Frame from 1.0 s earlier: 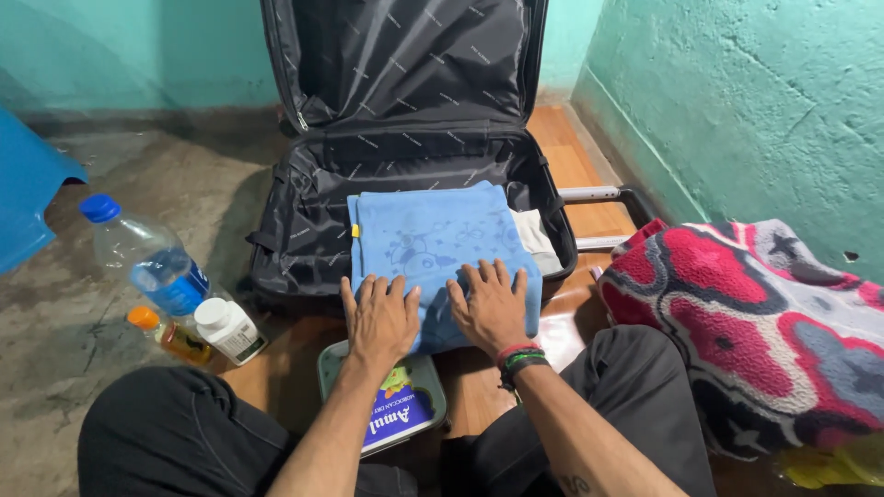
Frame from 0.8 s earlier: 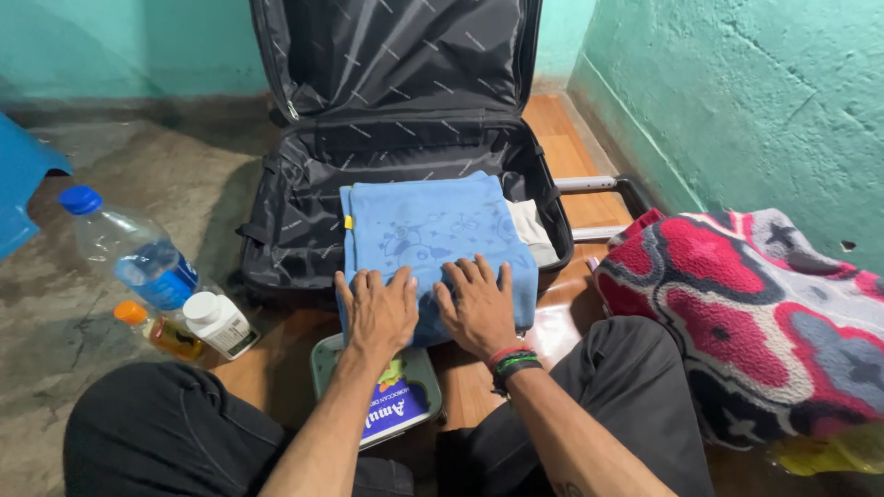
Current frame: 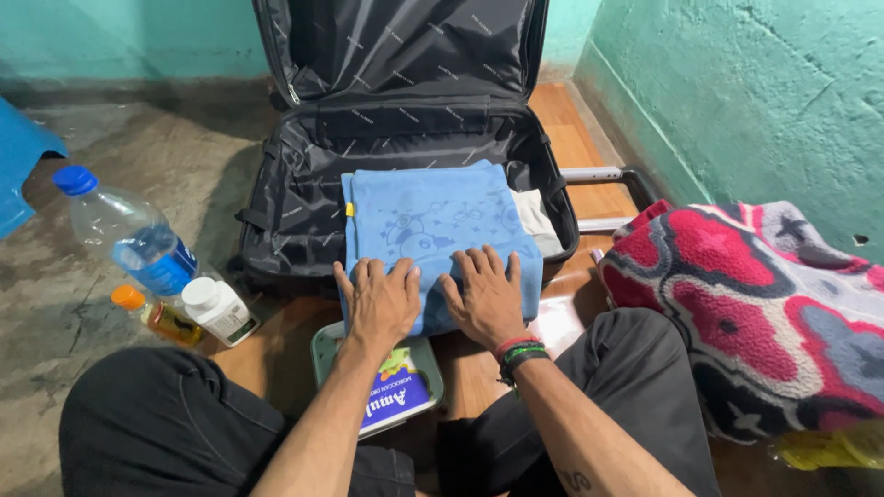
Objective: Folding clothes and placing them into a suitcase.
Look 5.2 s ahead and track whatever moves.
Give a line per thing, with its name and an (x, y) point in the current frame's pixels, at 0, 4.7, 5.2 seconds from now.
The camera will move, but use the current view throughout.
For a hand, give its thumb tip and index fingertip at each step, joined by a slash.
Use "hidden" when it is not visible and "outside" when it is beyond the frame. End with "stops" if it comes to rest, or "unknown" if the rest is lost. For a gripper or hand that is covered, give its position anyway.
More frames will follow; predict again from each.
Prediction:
right hand: (445, 278)/(460, 253) (424, 286)/(435, 257) (420, 283)/(432, 253)

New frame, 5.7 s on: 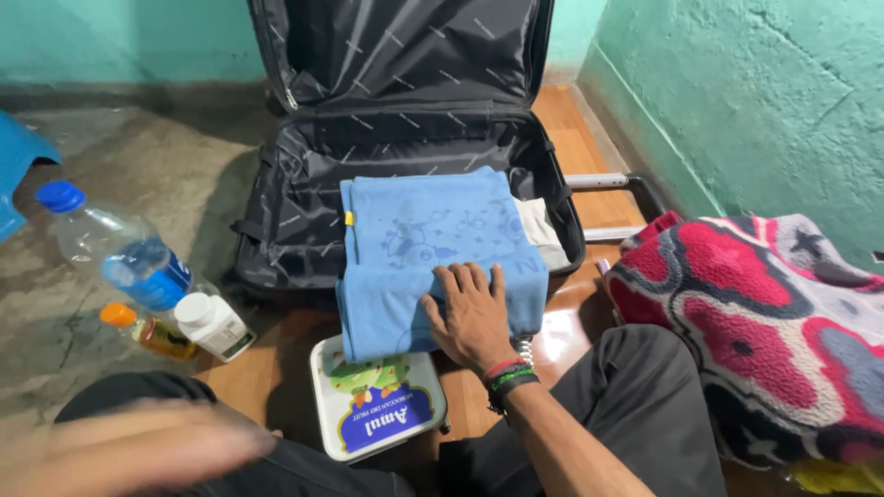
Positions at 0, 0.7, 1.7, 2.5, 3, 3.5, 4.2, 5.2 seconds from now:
light blue printed cloth: (437, 258) (424, 254) (429, 259) (434, 266) (430, 251) (428, 263) (429, 271) (437, 302)
right hand: (426, 300)/(440, 269) (449, 291)/(454, 268) (457, 293)/(468, 266) (448, 300)/(450, 274) (477, 300)/(489, 261) (520, 302)/(531, 303) (515, 311)/(510, 324) (556, 341)/(546, 340)

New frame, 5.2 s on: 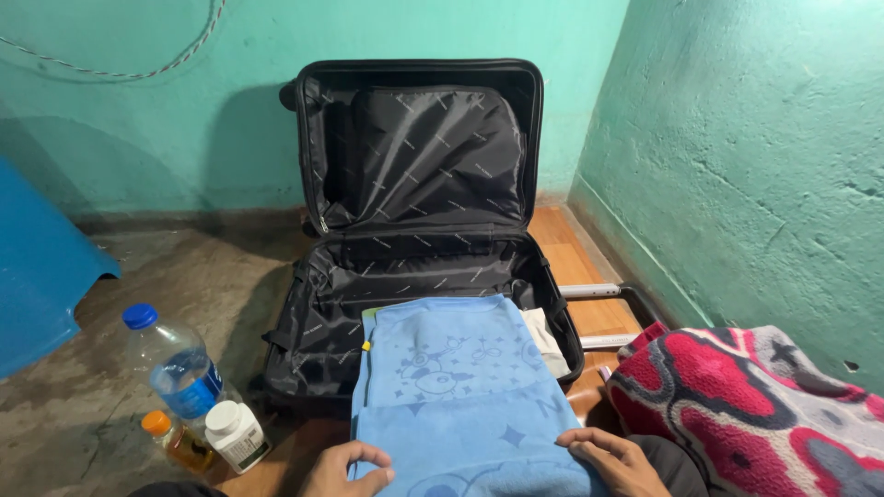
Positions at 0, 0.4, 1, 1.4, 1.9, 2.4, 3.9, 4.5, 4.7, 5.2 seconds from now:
light blue printed cloth: (460, 400) (463, 403) (463, 394) (465, 377) (456, 360) (452, 337) (448, 346) (454, 355) stops
left hand: (387, 468)/(382, 460) (372, 458)/(386, 448) (356, 470)/(387, 424) (360, 462)/(396, 397) (372, 353)/(371, 347) (369, 324)/(363, 322) (367, 324)/(362, 321) (388, 362)/(378, 323) (386, 350)/(374, 315) (394, 378)/(390, 338)
right hand: (577, 440)/(567, 440) (590, 433)/(558, 427) (577, 438)/(560, 414) (576, 397)/(560, 371) (553, 336)/(545, 330) (539, 303)/(540, 301) (518, 322)/(515, 317) (522, 360)/(513, 325) (525, 344)/(518, 306) (522, 363)/(514, 328)

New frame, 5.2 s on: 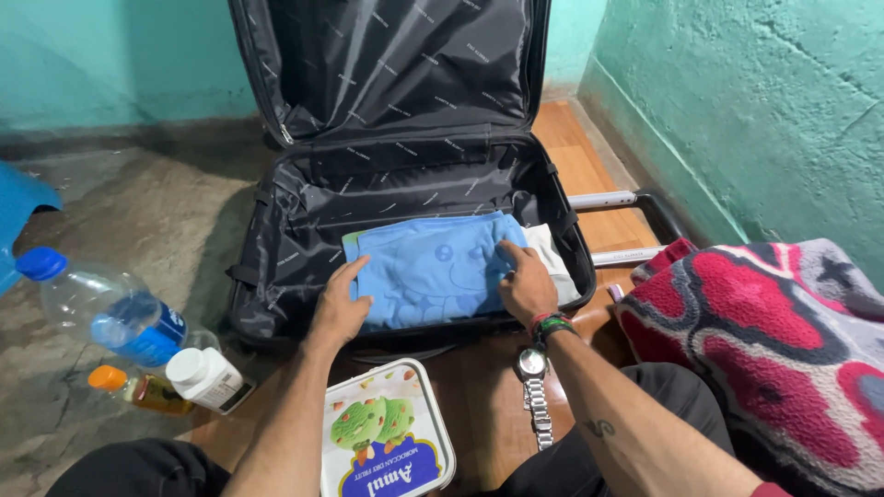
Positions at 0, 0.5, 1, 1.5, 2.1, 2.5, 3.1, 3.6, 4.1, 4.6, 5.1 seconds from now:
left hand: (371, 297)/(364, 254) (371, 305)/(357, 277) (371, 302)/(342, 296) (374, 304)/(359, 312) (368, 302)/(353, 281) (369, 310)/(347, 281) (383, 311)/(351, 306) (374, 283)/(366, 274) (366, 290)/(347, 291) (378, 261)/(367, 246) (365, 248)/(355, 239)
right hand: (509, 279)/(502, 242) (499, 280)/(504, 244) (509, 273)/(531, 250) (497, 276)/(516, 278) (497, 275)/(515, 245) (503, 289)/(506, 259) (495, 274)/(521, 250) (527, 253)/(519, 237) (512, 249)/(527, 221) (512, 250)/(516, 217) (514, 220)/(516, 214)

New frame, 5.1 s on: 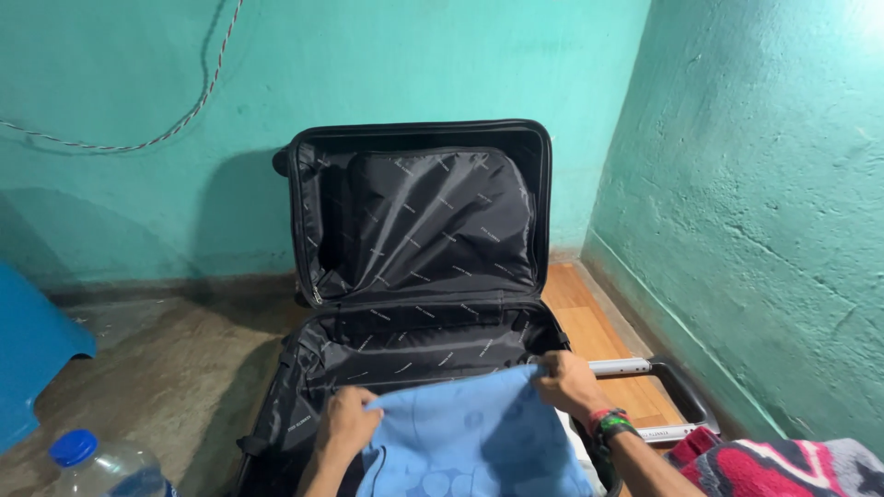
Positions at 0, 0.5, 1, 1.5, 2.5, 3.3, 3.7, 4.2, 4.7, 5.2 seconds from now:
light blue printed cloth: (467, 436) (462, 440) (457, 446) (453, 447) (466, 444) (457, 433) (446, 470) (440, 496) (441, 492) (440, 486)
left hand: (385, 415)/(375, 403) (418, 488)/(388, 460) (402, 488)/(352, 481) outside/(374, 494) outside/(404, 472) (361, 428)/(372, 406) (344, 435)/(350, 411) outside/(349, 494) outside/(351, 496) outside/(348, 480)
right hand: (536, 389)/(537, 380) (506, 471)/(501, 426) (527, 474)/(563, 440) (519, 469)/(557, 453) (537, 495)/(540, 437) (552, 447)/(552, 420) (548, 455)/(547, 423) outside/(530, 494) outside outside/(537, 490)

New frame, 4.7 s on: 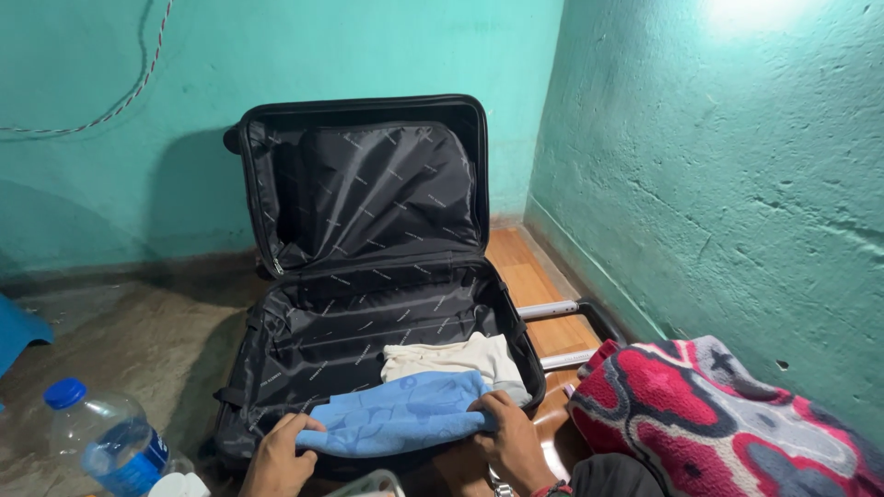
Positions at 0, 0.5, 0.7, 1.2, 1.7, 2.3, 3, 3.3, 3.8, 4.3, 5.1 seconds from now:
light blue printed cloth: (396, 414) (394, 409) (387, 408) (345, 349) (348, 351) (368, 409) (356, 366) (339, 356) (310, 315) (335, 400) (342, 393)
left hand: (307, 455)/(319, 430) (308, 439)/(315, 416) (297, 421)/(309, 400) (243, 331)/(245, 303) (239, 343)/(239, 320) (264, 409)/(270, 400) (244, 354)/(245, 341) (223, 324)/(223, 309) (203, 353)/(201, 340) unknown
right hand: (477, 439)/(472, 410) (476, 421)/(474, 401) (477, 399)/(471, 379) (447, 353)/(441, 329) (449, 323)/(441, 308) (466, 388)/(462, 376) (450, 341)/(442, 326) (435, 316)/(426, 302) (399, 337)/(389, 313) (426, 429)/(408, 418) (417, 432)/(416, 424)

